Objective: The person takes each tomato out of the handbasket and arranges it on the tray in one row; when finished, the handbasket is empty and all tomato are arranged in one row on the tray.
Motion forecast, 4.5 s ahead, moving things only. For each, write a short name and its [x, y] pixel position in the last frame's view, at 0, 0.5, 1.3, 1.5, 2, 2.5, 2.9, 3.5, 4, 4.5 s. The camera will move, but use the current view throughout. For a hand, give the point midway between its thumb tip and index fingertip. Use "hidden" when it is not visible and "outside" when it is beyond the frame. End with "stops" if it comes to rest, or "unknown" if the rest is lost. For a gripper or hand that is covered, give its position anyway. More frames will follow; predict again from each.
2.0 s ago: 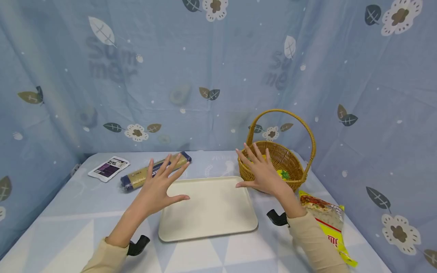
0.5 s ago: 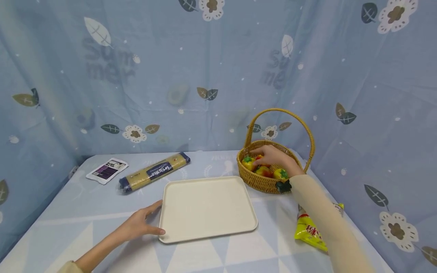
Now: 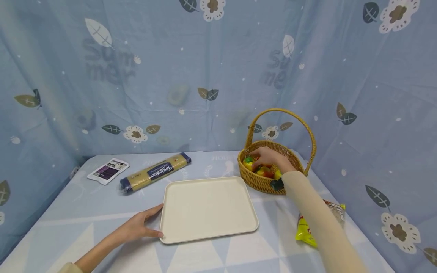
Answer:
yellow-red tomato: [250, 163] [250, 163] [250, 161] [251, 161] [252, 156] [235, 165] [220, 172] [187, 188] [178, 200] [176, 202]
right hand: [249, 160] [247, 162] [248, 159] [250, 157] [252, 154] [234, 164] [220, 171] [186, 185] [176, 197] [174, 199]

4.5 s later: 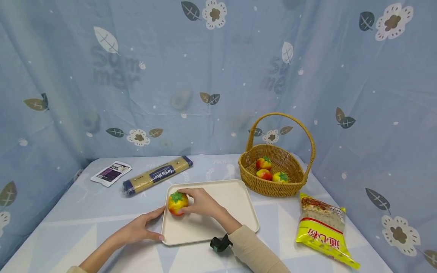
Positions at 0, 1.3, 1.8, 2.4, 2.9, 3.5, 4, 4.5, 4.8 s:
right hand: [176, 201] [177, 205] [177, 205] [178, 205] [184, 200] [197, 193] [214, 177] [232, 165] [240, 163]

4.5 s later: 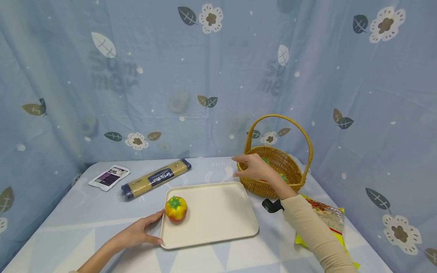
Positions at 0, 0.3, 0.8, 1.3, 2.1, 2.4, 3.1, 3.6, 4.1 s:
yellow-red tomato: [262, 177] [262, 177] [262, 177] [262, 177] [263, 177] [263, 177] [261, 171] [258, 164] [250, 162]
right hand: [231, 168] [238, 165] [251, 166] [258, 172] [259, 174] [261, 175] [262, 167] [260, 162] [255, 162]

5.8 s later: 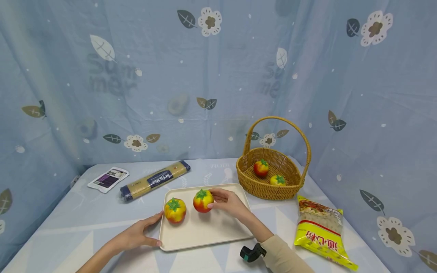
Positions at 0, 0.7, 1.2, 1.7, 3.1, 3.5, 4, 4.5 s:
yellow-red tomato: [203, 201] [199, 207] stops
right hand: [206, 198] [201, 203] [200, 205] [200, 205] [210, 190] [210, 186] [216, 172] [233, 158]

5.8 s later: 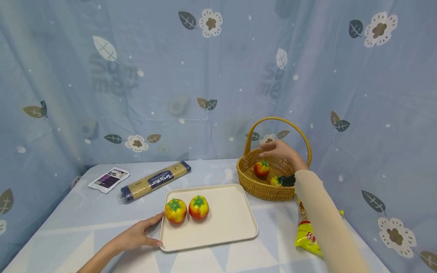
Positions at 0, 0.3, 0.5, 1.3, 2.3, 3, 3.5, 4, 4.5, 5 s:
yellow-red tomato: [262, 169] [262, 169] [262, 169] [261, 169] [264, 165] [261, 162] [256, 163] [248, 168] [239, 177] [234, 184]
right hand: [258, 151] [263, 153] [264, 155] [261, 164] [262, 160] [258, 158] [254, 159] [247, 165] [239, 174] [233, 181]

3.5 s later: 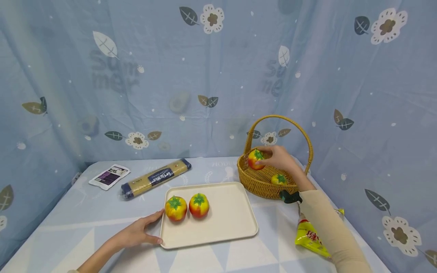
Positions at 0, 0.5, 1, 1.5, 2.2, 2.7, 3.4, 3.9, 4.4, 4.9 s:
yellow-red tomato: [257, 159] [249, 164] [240, 173] [235, 180] [225, 194] [220, 201] stops
right hand: [255, 156] [248, 162] [240, 171] [233, 178] [222, 191] [217, 198] [216, 199] [217, 199] [218, 196] [227, 188]

